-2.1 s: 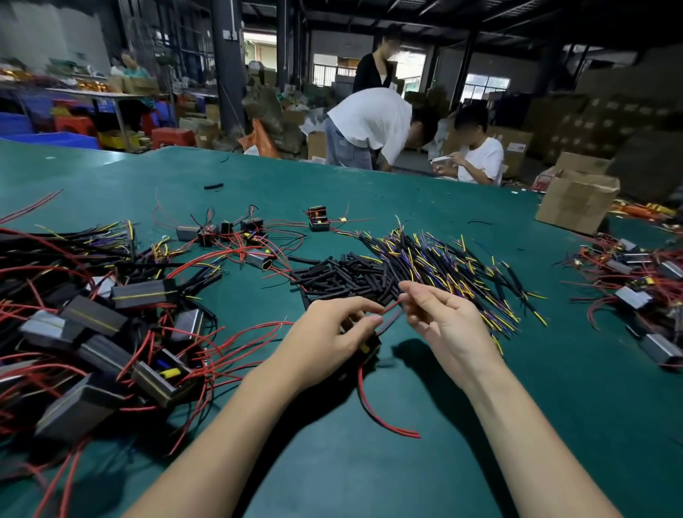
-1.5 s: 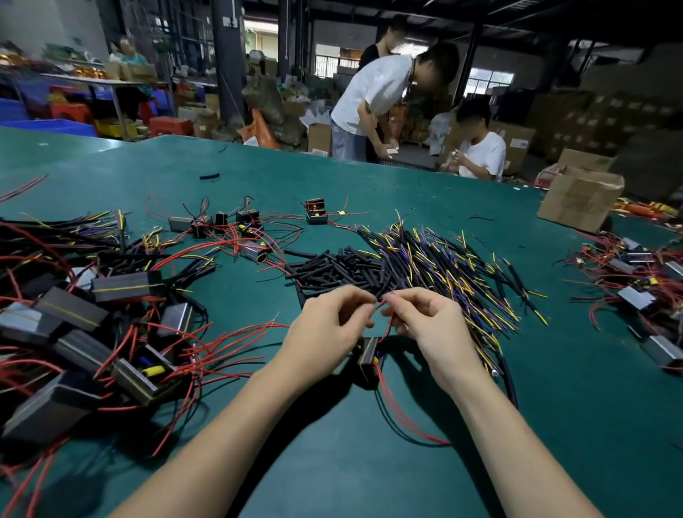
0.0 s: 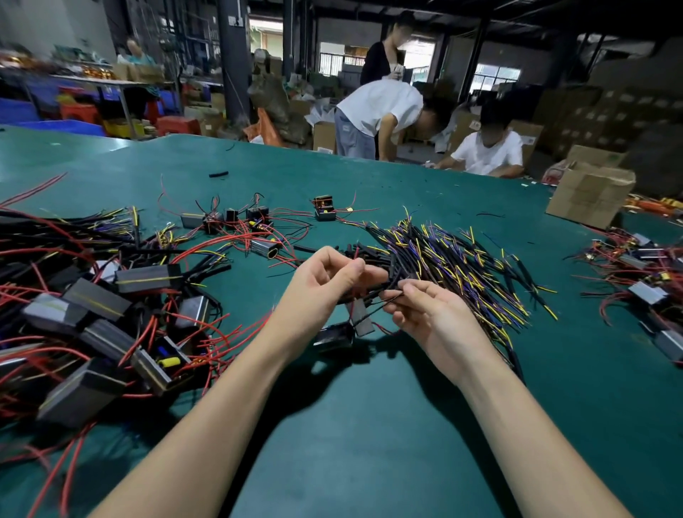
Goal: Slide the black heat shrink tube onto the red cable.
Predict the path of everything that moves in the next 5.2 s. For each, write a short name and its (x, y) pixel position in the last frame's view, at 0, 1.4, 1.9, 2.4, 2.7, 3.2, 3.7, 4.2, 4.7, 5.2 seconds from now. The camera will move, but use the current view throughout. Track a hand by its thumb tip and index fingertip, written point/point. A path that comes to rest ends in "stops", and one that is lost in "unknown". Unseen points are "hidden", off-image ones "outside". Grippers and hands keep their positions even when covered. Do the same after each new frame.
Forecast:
black module with red and black wires: (337, 336) (339, 352) (340, 352) (340, 351) (346, 348) (344, 358) (346, 357) (346, 351) (341, 338) (326, 342)
left hand: (363, 262)/(357, 275) (377, 314)/(347, 300) (377, 317)/(349, 303) (375, 317)/(351, 305) (377, 305)/(372, 309) (378, 313)/(380, 305) (378, 306)/(382, 307) (375, 309)/(380, 315) (350, 282)/(353, 285) (336, 273)/(343, 277)
right hand: (402, 284)/(399, 283) (387, 312)/(370, 298) (385, 312)/(385, 308) (380, 317)/(387, 322) (394, 302)/(379, 270) (385, 306)/(386, 303) (393, 301)/(391, 309) (388, 314)/(388, 320) (379, 284)/(367, 280) (369, 271)/(372, 270)

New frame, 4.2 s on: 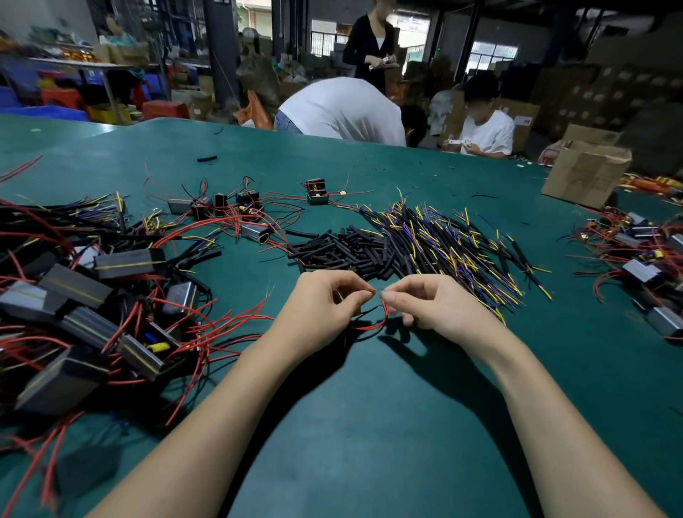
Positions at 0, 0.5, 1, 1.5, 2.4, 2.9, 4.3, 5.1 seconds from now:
black module with red and black wires: (339, 333) (335, 321) (319, 325) (334, 325) (335, 328) (335, 328) (337, 328) (337, 320)
black heat shrink tube: hidden hidden (374, 252) (397, 265) (414, 258) (405, 267) (403, 267) (415, 278)
left hand: (368, 291)/(374, 297) (343, 265)/(346, 267) (328, 256)/(336, 260) (365, 280)/(371, 278) (368, 285)/(375, 286) (369, 287)/(376, 288) (366, 287)/(375, 287) (365, 272)/(374, 276)
right hand: (381, 296)/(382, 302) (373, 267)/(361, 263) (362, 254)/(366, 252) (415, 258)/(420, 266) (420, 251)/(425, 256) (419, 255)/(423, 261) (408, 257)/(414, 265) (392, 277)/(383, 282)

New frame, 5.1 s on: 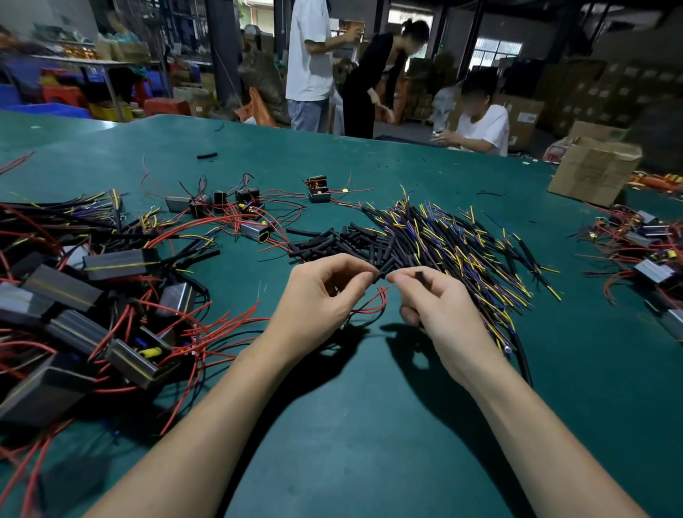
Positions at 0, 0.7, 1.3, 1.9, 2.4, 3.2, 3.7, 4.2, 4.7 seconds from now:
black module with red and black wires: (339, 321) (347, 341) (346, 339) (349, 346) (350, 344) (342, 344) (341, 352) (341, 354) (341, 343)
black heat shrink tube: (420, 279) (436, 286) (443, 284) (424, 306) (423, 293) (430, 290) (422, 298) (420, 305) (434, 287)
left hand: (369, 272)/(378, 276) (379, 286)/(384, 282) (379, 285)/(386, 283) (384, 284)/(385, 291) (387, 284)/(387, 287) (386, 284)/(386, 294) (382, 304)/(384, 290) (384, 297)/(377, 301) (371, 283)/(371, 292)
right hand: (396, 277)/(387, 283) (386, 274)/(385, 270) (395, 273)/(391, 265) (396, 286)/(396, 287) (397, 287)/(398, 289) (393, 284)/(393, 287) (392, 290)/(392, 296) (396, 295)/(394, 295) (399, 271)/(402, 274)

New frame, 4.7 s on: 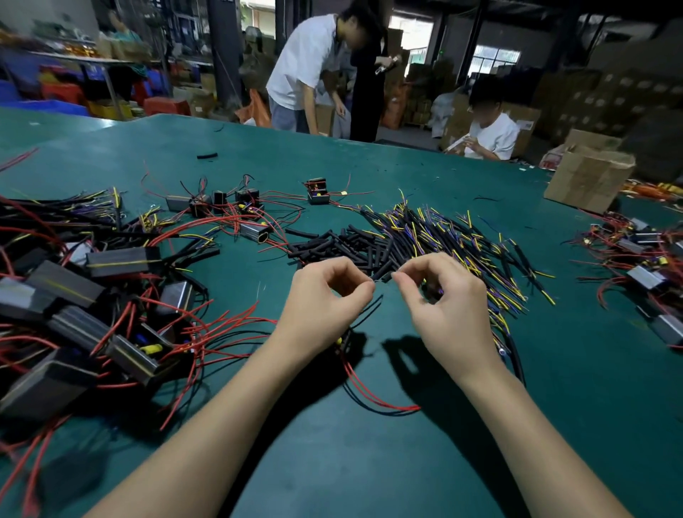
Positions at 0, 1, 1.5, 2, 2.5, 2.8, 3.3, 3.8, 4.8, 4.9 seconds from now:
black module with red and black wires: (338, 344) (340, 357) (341, 354) (335, 357) (336, 356) (335, 342) (335, 358) (338, 344) stops
black heat shrink tube: (431, 289) (439, 293) (425, 295) (425, 298) (423, 302) (412, 314) (420, 311) (412, 314) (415, 282) (415, 281)
left hand: (369, 284)/(369, 293) (386, 294)/(385, 298) (381, 291)/(381, 296) (376, 295)/(375, 304) (381, 292)/(377, 299) (382, 295)/(378, 307) (383, 300)/(375, 302) (380, 290)/(377, 301) (381, 288)/(383, 293) (381, 288)/(383, 293)
right hand: (397, 273)/(400, 276) (390, 291)/(392, 298) (390, 292)/(391, 293) (388, 292)/(387, 301) (380, 300)/(384, 303) (396, 291)/(398, 298) (395, 301)/(398, 301) (399, 291)/(395, 291) (425, 258)/(411, 278) (426, 258)/(412, 278)

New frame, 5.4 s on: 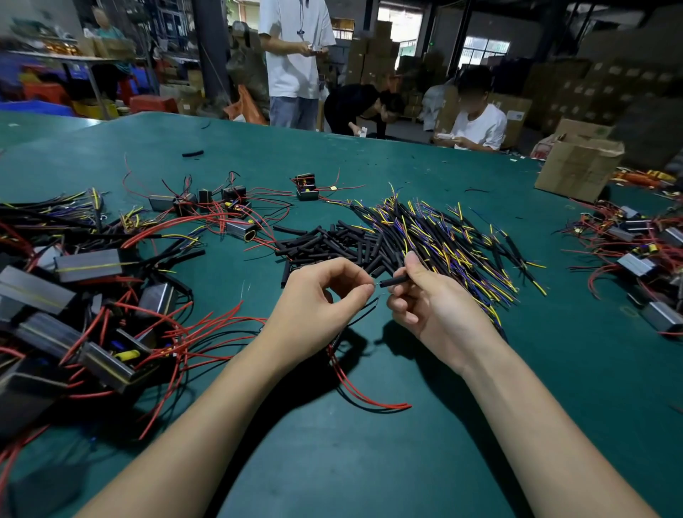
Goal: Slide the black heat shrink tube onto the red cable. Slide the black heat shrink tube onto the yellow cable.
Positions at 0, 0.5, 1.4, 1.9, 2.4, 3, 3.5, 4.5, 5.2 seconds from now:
black module with red and black wires: (329, 344) (327, 338) (317, 338) (314, 339) (314, 343) (323, 345) (324, 346) (327, 336) (301, 308)
black heat shrink tube: (397, 280) (394, 276) (363, 293) (358, 296) (356, 295) (356, 291) (353, 292) (345, 280) (303, 266)
left hand: (369, 287)/(373, 291) (368, 296)/(364, 294) (352, 315)/(349, 302) (356, 314)/(337, 321) (347, 312)/(330, 311) (366, 292)/(365, 294) (361, 292)/(360, 295) (360, 283)/(363, 280) (321, 257)/(330, 257)
right hand: (403, 253)/(394, 277) (393, 254)/(387, 278) (364, 284)/(353, 298) (352, 294)/(346, 306) (378, 268)/(372, 279) (381, 266)/(376, 278) (367, 279)/(365, 285) (378, 274)/(372, 287) (382, 265)/(376, 262)

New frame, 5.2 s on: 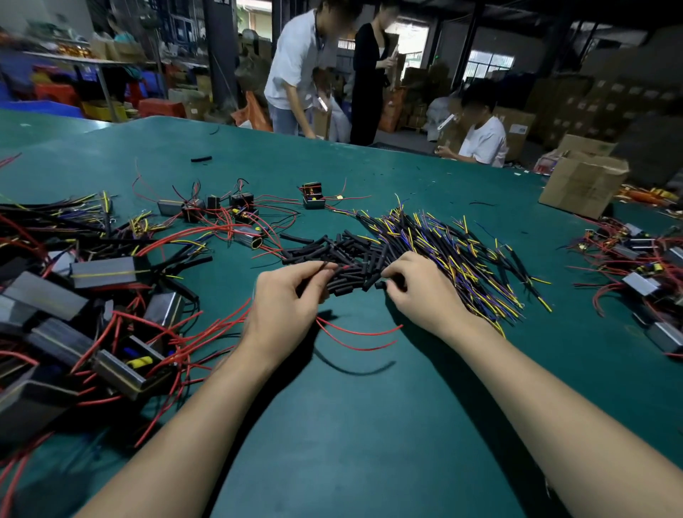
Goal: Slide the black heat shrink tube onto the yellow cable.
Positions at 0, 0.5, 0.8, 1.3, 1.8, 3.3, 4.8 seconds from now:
black module with red and black wires: (307, 318) (303, 316) (300, 311) (298, 314) (297, 317) (315, 339) (325, 340)
black heat shrink tube: (311, 277) (303, 268) (294, 264) (294, 264) (298, 260) hidden hidden
black heat shrink tube: hidden hidden hidden hidden (364, 276) (382, 269) (382, 285)
left hand: (328, 269)/(337, 269) (315, 262)/(325, 258) (307, 255)/(320, 250) (308, 256)/(320, 256) (312, 253)/(327, 259) (346, 272)/(355, 261) (368, 290)/(367, 294)
right hand: (388, 277)/(382, 274) (353, 285)/(354, 281) (350, 267)/(344, 269) (353, 274)/(344, 269) (363, 274)/(374, 270) (391, 256)/(391, 256) (387, 279)/(382, 282)

